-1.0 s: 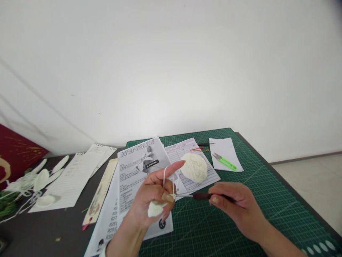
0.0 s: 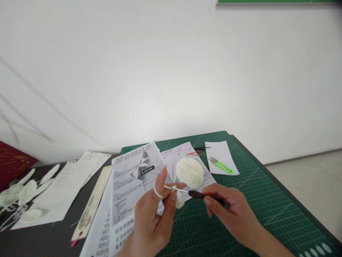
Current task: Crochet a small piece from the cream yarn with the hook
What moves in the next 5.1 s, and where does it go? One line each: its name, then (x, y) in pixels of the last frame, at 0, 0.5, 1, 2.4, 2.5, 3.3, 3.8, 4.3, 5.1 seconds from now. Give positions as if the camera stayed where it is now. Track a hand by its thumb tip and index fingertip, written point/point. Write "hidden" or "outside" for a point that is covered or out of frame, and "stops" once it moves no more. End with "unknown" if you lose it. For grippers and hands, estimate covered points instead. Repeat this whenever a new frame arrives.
dark-handled crochet hook: (200, 196) (202, 192) (201, 195) (201, 202) (202, 204) (202, 201) (203, 201) (201, 197) (206, 185)
small cream crocheted piece: (180, 199) (181, 206) (180, 214) (160, 223) (158, 223) (159, 217) (157, 219) (175, 219) (173, 221)
left hand: (172, 196)/(164, 168) (172, 195)/(161, 163) (171, 201)/(166, 171) (170, 199)/(167, 165) (169, 199)/(168, 165) (169, 199)/(170, 165) (168, 204)/(172, 167) (179, 198)/(178, 167) (179, 197)/(175, 164)
right hand: (203, 197)/(200, 204) (204, 194)/(201, 197) (209, 199)/(202, 198) (215, 207)/(208, 202) (214, 210)/(208, 204) (214, 205)/(208, 202) (212, 197)/(216, 215) (209, 194)/(207, 208) (207, 181)/(203, 184)

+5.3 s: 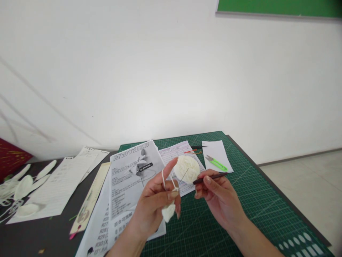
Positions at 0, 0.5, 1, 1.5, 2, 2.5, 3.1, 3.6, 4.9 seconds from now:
dark-handled crochet hook: (203, 180) (204, 184) (209, 190) (211, 193) (209, 188) (201, 183) (196, 177) (193, 176) (195, 182)
small cream crocheted piece: (168, 211) (166, 215) (161, 213) (156, 213) (167, 222) (182, 206) (177, 195) (168, 203) (184, 202)
left hand: (177, 191)/(177, 159) (178, 198)/(182, 163) (175, 201)/(185, 166) (171, 205)/(187, 169) (179, 200)/(184, 170) (185, 190)/(183, 161) (181, 182)/(178, 164) (181, 190)/(180, 167) (191, 189)/(187, 190)
right hand: (206, 177)/(201, 179) (207, 183)/(203, 181) (211, 194)/(209, 191) (213, 198)/(210, 195) (212, 184)/(209, 186) (201, 179)/(199, 183) (195, 173)/(195, 179) (192, 171)/(189, 176) (189, 186)/(190, 180)

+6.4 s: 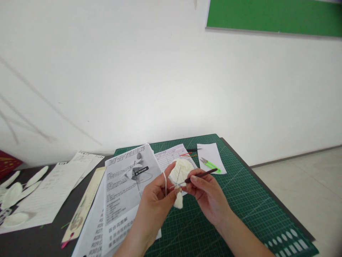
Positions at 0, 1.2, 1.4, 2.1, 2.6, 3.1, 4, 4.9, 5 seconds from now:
dark-handled crochet hook: (196, 176) (205, 181) (208, 183) (206, 208) (204, 197) (196, 184) (198, 182) (200, 180) (202, 181)
small cream crocheted piece: (178, 200) (180, 206) (180, 206) (179, 201) (179, 202) (182, 199) (181, 198) (184, 204) (185, 203)
left hand: (184, 185)/(176, 164) (183, 190)/(177, 201) (182, 191)/(179, 197) (178, 189)/(177, 195) (179, 187)/(170, 164) (181, 188)/(176, 166) (176, 188)/(173, 166) (182, 192)/(178, 171) (181, 193)/(179, 171)
right hand: (192, 178)/(192, 176) (202, 179)/(199, 182) (202, 182)/(200, 185) (197, 206)/(190, 198) (192, 199)/(189, 192) (195, 181)/(193, 181) (195, 180)/(193, 178) (196, 179)/(194, 182) (197, 180)/(194, 182)

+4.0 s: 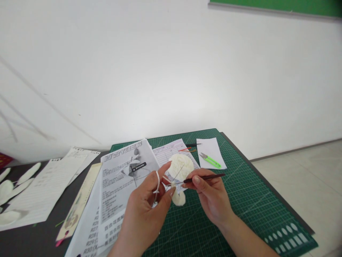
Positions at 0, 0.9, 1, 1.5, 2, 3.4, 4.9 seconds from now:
dark-handled crochet hook: (197, 179) (199, 178) (201, 179) (199, 191) (196, 211) (211, 187) (198, 176)
small cream crocheted piece: (178, 197) (182, 203) (182, 203) (178, 195) (173, 196) (173, 218) (172, 201)
left hand: (173, 186)/(170, 163) (179, 191)/(175, 168) (179, 192)/(176, 168) (177, 181)/(169, 162) (175, 184)/(167, 163) (181, 205)/(181, 197) (177, 187)/(173, 165)
right hand: (193, 178)/(191, 176) (195, 176)/(192, 179) (195, 178)/(192, 180) (192, 194)/(187, 187) (184, 212)/(179, 203) (207, 187)/(201, 190) (197, 171)/(192, 174)

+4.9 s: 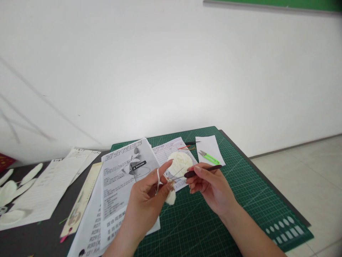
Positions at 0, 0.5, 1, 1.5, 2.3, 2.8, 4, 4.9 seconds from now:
dark-handled crochet hook: (196, 172) (191, 174) (200, 200) (200, 192) (202, 185) (206, 190) (196, 177) (189, 177)
small cream crocheted piece: (171, 196) (178, 198) (174, 192) (166, 202) (157, 214) (152, 220) (168, 211) (178, 201)
left hand: (176, 183)/(172, 162) (180, 182)/(175, 163) (176, 179)/(167, 158) (176, 184)/(172, 160) (173, 198)/(173, 168) (167, 210)/(177, 179) (178, 196)/(177, 170) (185, 188)/(180, 167)
right hand: (195, 167)/(190, 170) (191, 168)/(187, 171) (187, 193)/(181, 184) (192, 194)/(189, 188) (205, 189)/(200, 186) (208, 196)/(201, 194) (197, 173)/(192, 176) (180, 185)/(183, 178)

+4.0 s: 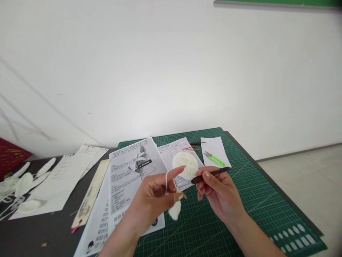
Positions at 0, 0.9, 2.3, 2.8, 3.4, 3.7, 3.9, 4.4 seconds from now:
dark-handled crochet hook: (203, 177) (195, 177) (197, 179) (201, 178) (204, 179) stops
small cream crocheted piece: (175, 208) (184, 200) (192, 205) (188, 201) (192, 203) (181, 201) stops
left hand: (184, 194)/(183, 169) (191, 187)/(186, 166) (191, 199)/(186, 166) (190, 197)/(185, 166) (193, 197)/(186, 165) (190, 182)/(183, 163) (187, 182)/(182, 164) (187, 180)/(180, 162)
right hand: (204, 173)/(198, 175) (187, 184)/(189, 177) (183, 191)/(185, 183) (188, 186)/(194, 178) stops

